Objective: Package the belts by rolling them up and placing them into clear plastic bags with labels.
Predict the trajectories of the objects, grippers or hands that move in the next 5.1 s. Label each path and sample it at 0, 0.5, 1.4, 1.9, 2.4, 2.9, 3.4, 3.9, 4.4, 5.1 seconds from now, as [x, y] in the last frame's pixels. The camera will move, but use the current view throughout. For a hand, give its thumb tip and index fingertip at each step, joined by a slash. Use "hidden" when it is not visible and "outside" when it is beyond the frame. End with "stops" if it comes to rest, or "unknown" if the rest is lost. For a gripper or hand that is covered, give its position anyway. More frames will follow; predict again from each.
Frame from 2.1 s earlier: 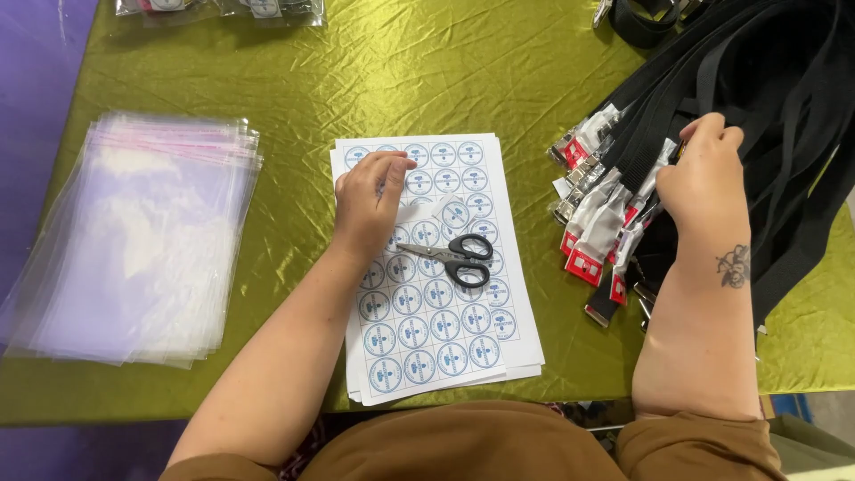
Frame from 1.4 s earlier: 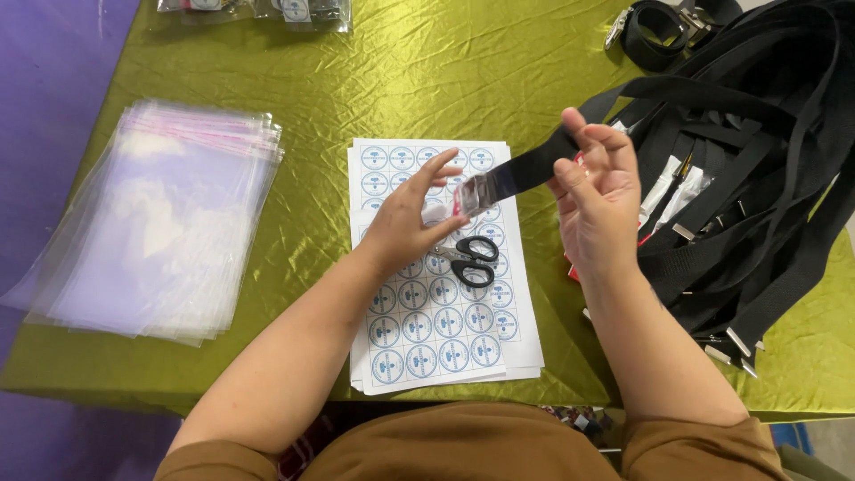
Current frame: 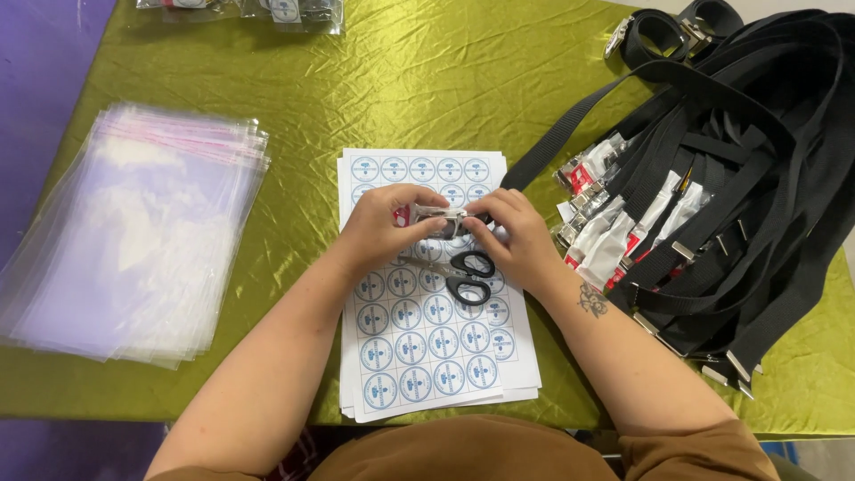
black belt with tagged buckle: [561, 130] [570, 137] [572, 137] [574, 136] [575, 131] [613, 111] [628, 142] [627, 138] [629, 128] [631, 124]
left hand: [447, 217]/[445, 198] [407, 187]/[408, 173] [395, 178]/[395, 171] [401, 199]/[401, 192] [406, 188]/[405, 183] [407, 204]/[412, 208] [421, 215]/[422, 217] [402, 193]/[423, 181] [424, 200]/[423, 178] [418, 194]/[416, 172]
right hand: [462, 221]/[461, 212] [472, 204]/[472, 211] [475, 205]/[465, 201] [471, 208]/[464, 203] [473, 223]/[475, 210] [502, 200]/[510, 211] [512, 199]/[523, 216] [506, 203]/[517, 214] [476, 208]/[478, 189] [478, 205]/[478, 185]

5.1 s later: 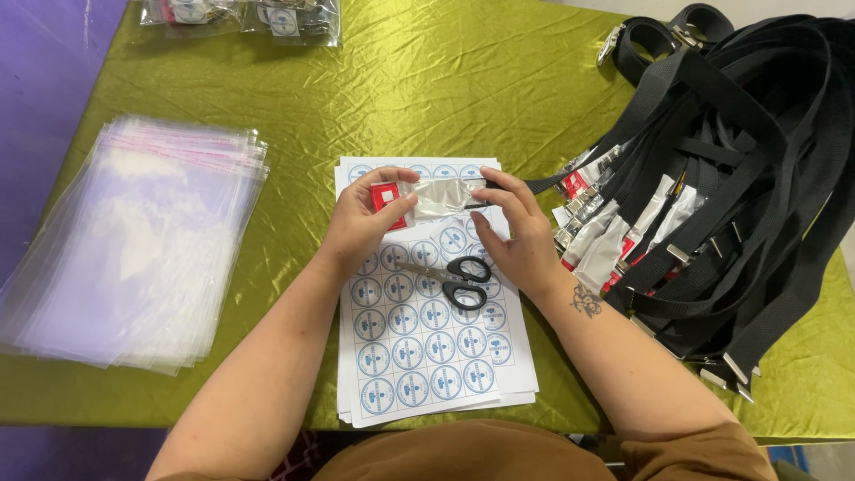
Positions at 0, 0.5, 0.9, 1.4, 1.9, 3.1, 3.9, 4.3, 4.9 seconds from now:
black belt with tagged buckle: [621, 131] [622, 131] [621, 130] [620, 126] [617, 120] [606, 110] [600, 106] [595, 108] [586, 109]
left hand: [415, 203]/[413, 181] [406, 194]/[413, 178] [404, 192]/[415, 177] [392, 187]/[410, 177] [385, 184]/[406, 174] [390, 180]/[412, 174] [397, 181]/[418, 178] [400, 181]/[420, 183] [414, 186]/[423, 185]

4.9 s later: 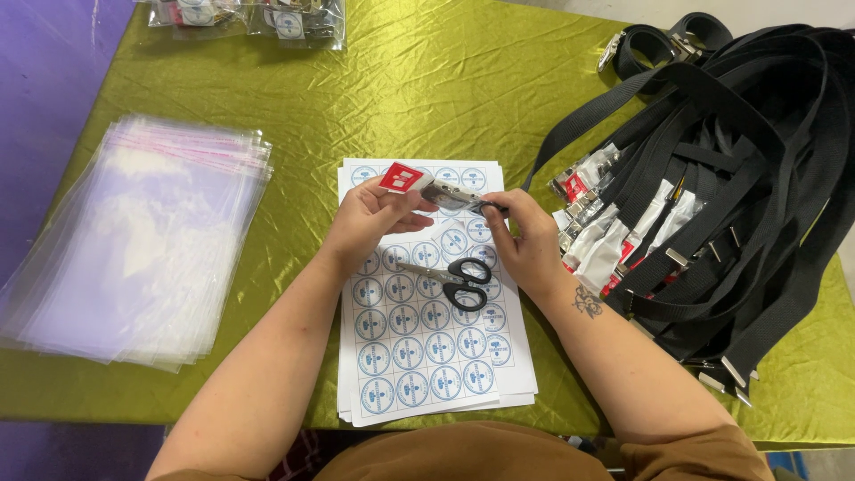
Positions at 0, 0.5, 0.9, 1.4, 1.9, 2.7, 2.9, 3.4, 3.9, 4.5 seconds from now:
black belt with tagged buckle: [588, 114] [583, 132] [581, 135] [570, 149] [565, 159] [566, 161] [565, 161] [546, 184] [547, 183] [534, 191]
left hand: [417, 188]/[425, 187] [409, 182]/[426, 191] [433, 204]/[430, 189] [440, 216]/[422, 175] [451, 243]/[447, 191] [439, 235]/[453, 196] [421, 222]/[439, 190] [360, 192]/[375, 168] [387, 204]/[393, 178] [440, 227]/[436, 227]
right hand: [488, 204]/[482, 200] [491, 203]/[485, 203] [492, 203]/[485, 205] [457, 234]/[455, 225] [459, 238]/[440, 221] [461, 229]/[450, 217] [464, 219]/[455, 210] [481, 210]/[473, 199] [486, 207]/[475, 201] [462, 225]/[453, 215]

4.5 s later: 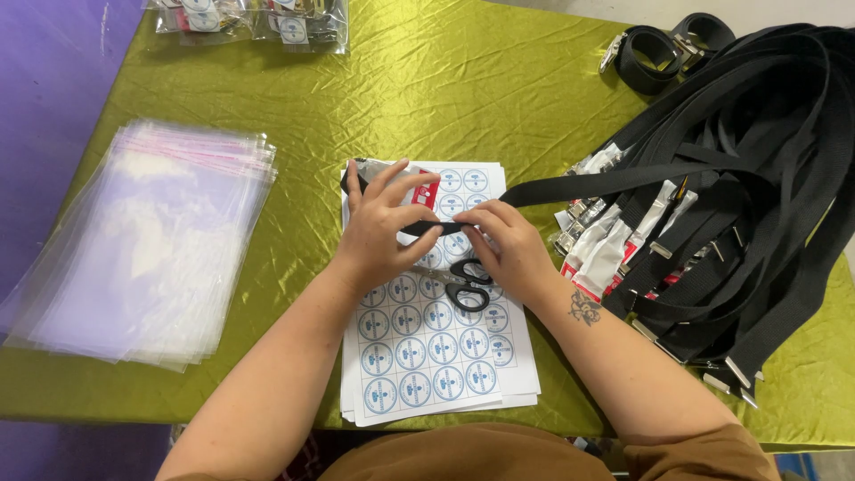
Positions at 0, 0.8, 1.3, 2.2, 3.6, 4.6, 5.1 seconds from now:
black belt with tagged buckle: [534, 192] [527, 205] [481, 203] [467, 221] [457, 218] stops
left hand: [441, 228]/[437, 229] [441, 229]/[439, 231] [430, 214]/[426, 217] [430, 218]/[428, 216] [423, 212]/[417, 216] [432, 213]/[430, 212] [440, 228]/[436, 226]
right hand: [463, 226]/[454, 217] [461, 224]/[450, 218] [491, 200]/[490, 194] [473, 213]/[488, 214] [479, 215]/[489, 210] [475, 210]/[478, 198] [478, 214]/[472, 207]

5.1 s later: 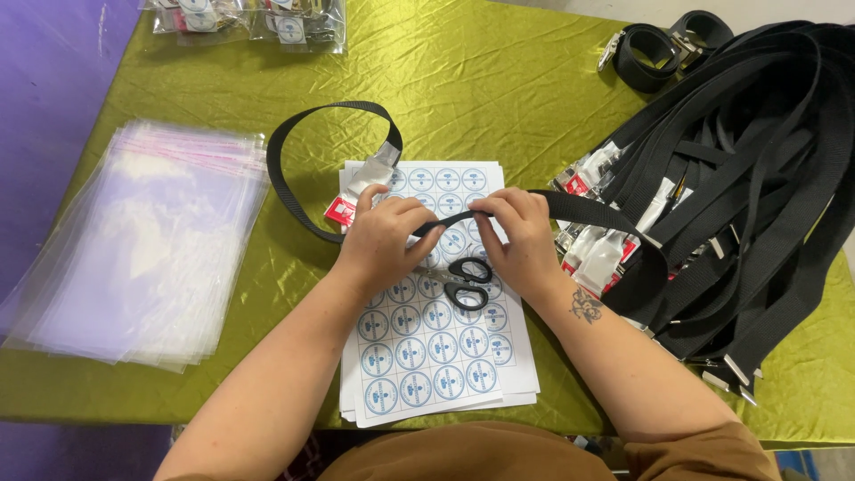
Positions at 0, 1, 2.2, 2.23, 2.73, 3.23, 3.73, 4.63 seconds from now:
black belt with tagged buckle: [452, 219] [447, 219] [420, 245] [420, 245] [386, 241] [392, 232] [405, 205] [401, 225]
left hand: [439, 227]/[435, 224] [440, 221]/[435, 223] [440, 235]/[440, 235] [441, 235]/[441, 235] [452, 249]/[449, 243] [440, 247]/[438, 239] [419, 215]/[421, 204] unknown
right hand: [477, 212]/[471, 205] [491, 208]/[484, 196] [504, 199]/[496, 192] [504, 200]/[496, 194] [478, 240]/[474, 252] [499, 211]/[512, 175] [533, 210]/[528, 165] [503, 208]/[489, 199]

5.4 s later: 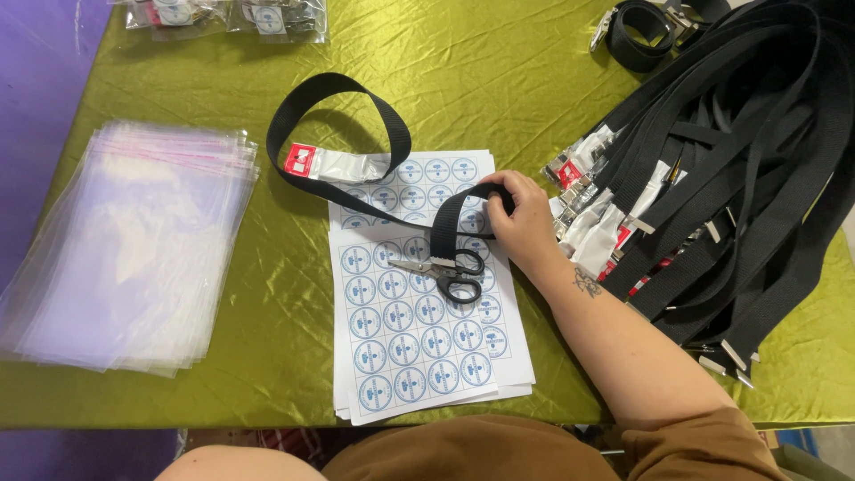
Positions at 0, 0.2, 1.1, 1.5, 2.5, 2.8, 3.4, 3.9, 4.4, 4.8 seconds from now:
black belt with tagged buckle: [390, 218] [392, 220] [406, 227] [410, 213] [403, 217] [403, 218] [400, 216] [404, 219] [401, 223] [390, 218]
right hand: [495, 195]/[480, 186] [495, 196]/[480, 186] [498, 188]/[490, 182] [451, 222]/[461, 202] [458, 218]/[451, 211] [457, 218]/[451, 211] [456, 217]/[449, 211] [453, 219]/[449, 211] [456, 221]/[442, 203] [484, 207]/[465, 207]

